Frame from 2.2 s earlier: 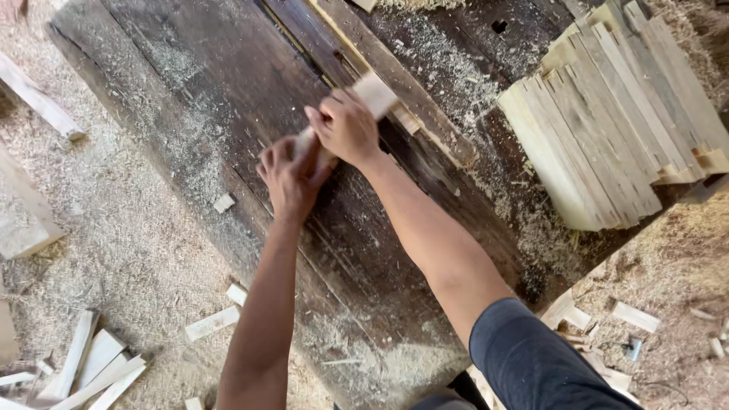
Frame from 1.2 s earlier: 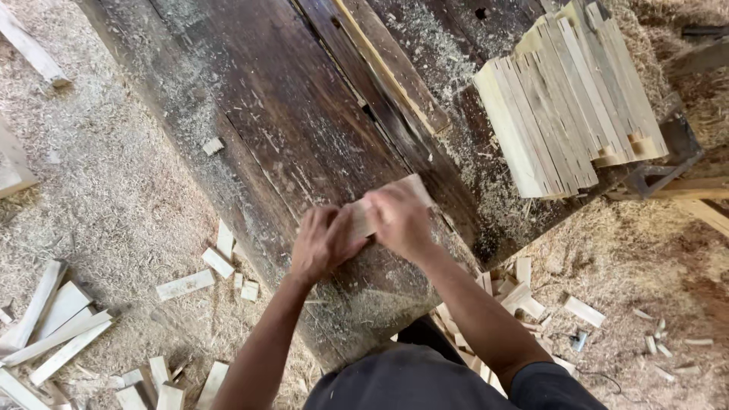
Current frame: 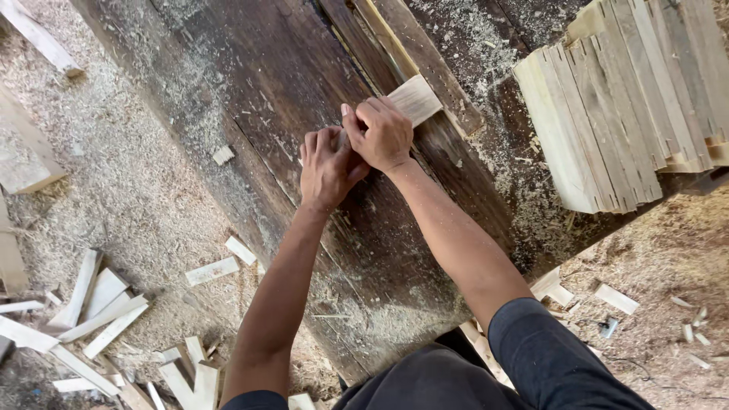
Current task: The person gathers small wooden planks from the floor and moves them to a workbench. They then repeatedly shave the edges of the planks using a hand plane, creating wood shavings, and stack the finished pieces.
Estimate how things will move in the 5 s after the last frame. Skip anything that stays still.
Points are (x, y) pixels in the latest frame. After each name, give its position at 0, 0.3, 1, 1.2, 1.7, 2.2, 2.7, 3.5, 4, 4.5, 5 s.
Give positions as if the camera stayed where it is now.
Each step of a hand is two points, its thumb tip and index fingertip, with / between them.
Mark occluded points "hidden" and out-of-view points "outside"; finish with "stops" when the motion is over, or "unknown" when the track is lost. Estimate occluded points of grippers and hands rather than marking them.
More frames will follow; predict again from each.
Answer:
short pale wooden plank: (379, 125) (365, 98) (365, 245) (478, 282) hidden hidden hidden hidden hidden hidden hidden
short pale wooden plank: (554, 139) (554, 139) (554, 139) (554, 139) (554, 139) (560, 141) (416, 230) (387, 136) (366, 105) (332, 190) (409, 249)
left hand: (373, 161)/(362, 121) (363, 129)/(347, 87) (405, 295)/(378, 262) (477, 374)/(472, 343) (505, 380)/(497, 336) (465, 356)/(446, 306) (411, 285)/(380, 233) (374, 174)/(364, 137) (361, 137)/(351, 97) (351, 243)/(345, 247) (390, 281)/(363, 244)
right hand: (335, 95)/(354, 117) (310, 60)/(332, 84) (379, 284)/(391, 262) (506, 322)/(513, 316) (567, 227)/(610, 196) (581, 181)/(606, 161) (455, 212)/(466, 191) (342, 121)/(355, 128) (314, 80)/(329, 91) (338, 232)/(347, 191) (395, 282)/(389, 256)

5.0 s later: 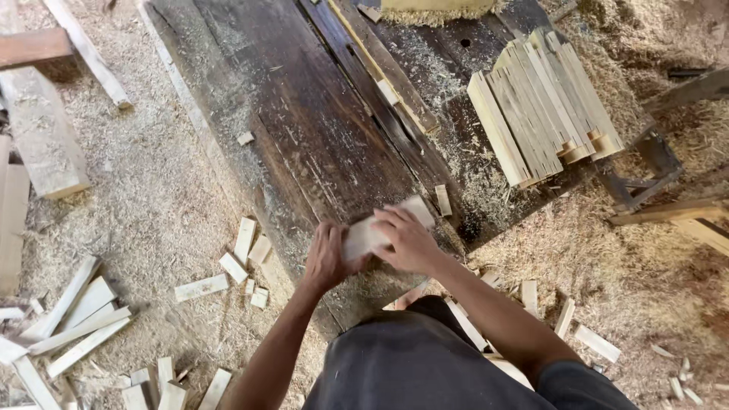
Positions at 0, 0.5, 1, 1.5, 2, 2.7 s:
short pale wooden plank: (385, 230) (375, 141) (365, 125) (319, 65) (219, 184) outside
left hand: (368, 255)/(348, 223) (370, 170)/(362, 138) (358, 156)/(350, 126) (314, 83)/(300, 60) (226, 211)/(213, 206) (442, 397)/(448, 369)
right hand: (372, 247)/(368, 225) (338, 118)/(354, 130) (333, 103)/(347, 115) (284, 64)/(298, 73) (447, 286)/(462, 292) outside

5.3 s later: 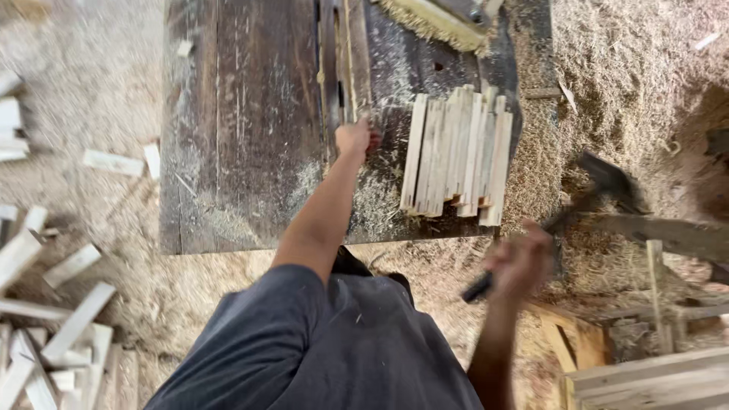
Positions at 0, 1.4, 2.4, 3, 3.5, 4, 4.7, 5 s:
short pale wooden plank: (413, 153) (413, 153) (413, 153) (400, 186) (312, 240) (297, 123) (310, 112) (310, 103)
black claw hammer: (560, 219) outside (412, 78) stops
left hand: (366, 114)/(372, 126) (367, 107)/(365, 126) (380, 109)/(376, 133) (390, 217)/(380, 227) (270, 279)/(272, 241) (275, 144)/(282, 112) (290, 132)/(298, 108) (293, 120)/(299, 99)
right hand: (538, 231)/(524, 222) outside (442, 119)/(450, 114) (391, 280)/(398, 268) (294, 255)/(294, 250) (273, 114)/(284, 117) (293, 77)/(300, 96) (295, 66)/(301, 84)

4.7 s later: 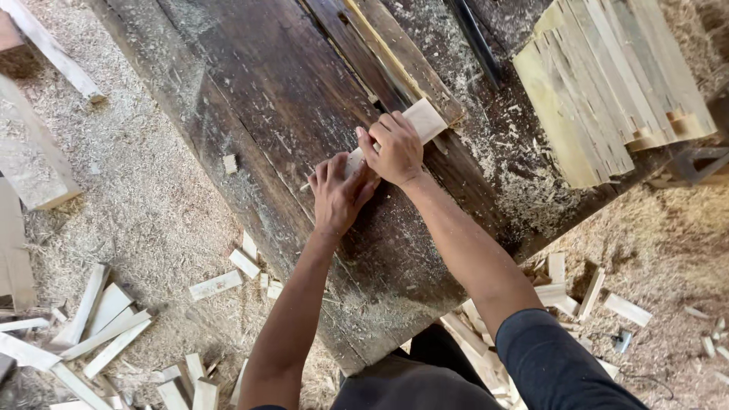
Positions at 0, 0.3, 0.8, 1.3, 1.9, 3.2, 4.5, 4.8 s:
short pale wooden plank: (385, 146) (376, 137) (358, 109) (291, 109) (393, 157) (249, 58) hidden hidden
left hand: (379, 181)/(372, 151) (373, 166)/(365, 140) (356, 136)/(349, 104) (303, 165)/(286, 138) (389, 187)/(369, 146) (262, 75)/(216, 53) (459, 362)/(450, 330) (409, 381)/(393, 345)
right hand: (352, 123)/(370, 138) (343, 109)/(360, 123) (324, 78)/(342, 97) (278, 141)/(299, 100) (350, 147)/(366, 148) (273, 153)/(284, 160) (570, 195)/(606, 176) (564, 160)/(583, 152)

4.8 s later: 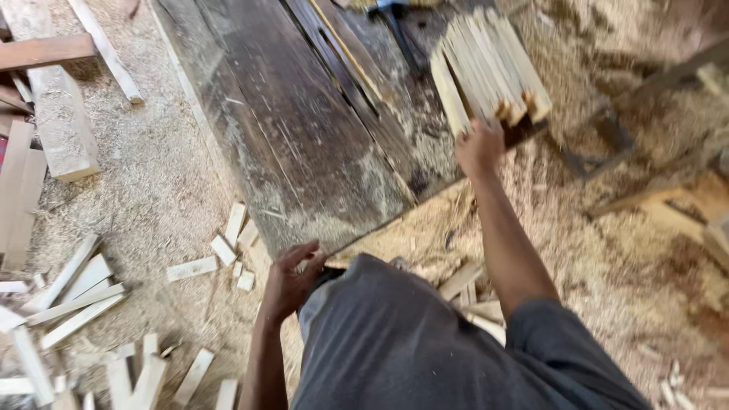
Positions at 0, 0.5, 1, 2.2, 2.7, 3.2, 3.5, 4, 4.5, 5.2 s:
short pale wooden plank: (451, 98) (397, 192) (345, 123) (324, 81) (299, 141) (346, 125) (344, 111) (337, 98) (324, 78) (381, 204)
left hand: (324, 258)/(319, 241) (364, 219)/(376, 215) (343, 143)/(329, 109) (319, 100)/(311, 71) (305, 165)/(300, 147) (340, 149)/(330, 119) (338, 138)/(327, 107) (328, 122)/(318, 95) (320, 99)/(309, 69) (359, 224)/(362, 203)
right hand: (458, 130)/(469, 124) (426, 165)/(416, 153) (319, 108)/(326, 114) (294, 44)/(305, 57) (304, 170)/(312, 135) (314, 111)/(321, 114) (308, 84)/(320, 94) (302, 70)/(313, 81) (288, 46)/(298, 57) (380, 230)/(386, 223)

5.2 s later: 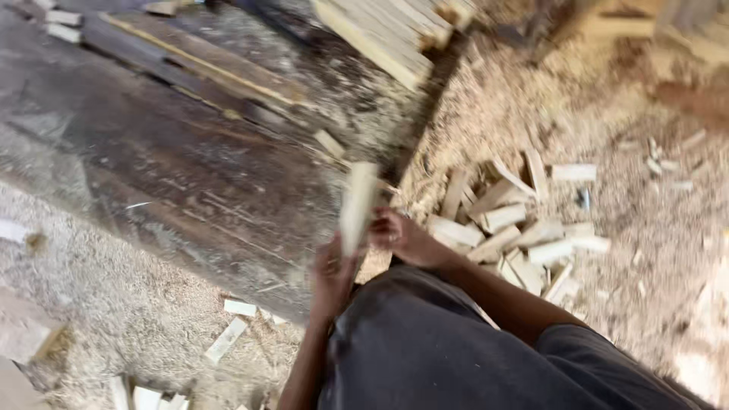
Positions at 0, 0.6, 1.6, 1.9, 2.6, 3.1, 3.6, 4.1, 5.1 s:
short pale wooden plank: (358, 210) (586, 295) hidden hidden hidden hidden hidden hidden hidden
short pale wooden plank: (367, 43) hidden (327, 235) (296, 218) (268, 142) (257, 131) (233, 120) (197, 172) (311, 219)
left hand: (355, 252)/(342, 227) (452, 54)/(448, 70) (324, 297)/(327, 271) (323, 263)/(279, 247) (264, 172)/(243, 151) (245, 161)/(228, 142) (214, 145)/(197, 124) (210, 190)/(194, 177) (307, 247)/(269, 221)
right hand: (376, 240)/(373, 222) (580, 304)/(568, 318) (327, 238)/(324, 228) (293, 226)/(301, 216) (212, 156)/(225, 154) (190, 127)/(210, 133) (150, 109)/(175, 116) (227, 199)/(215, 170) (268, 196)/(272, 191)

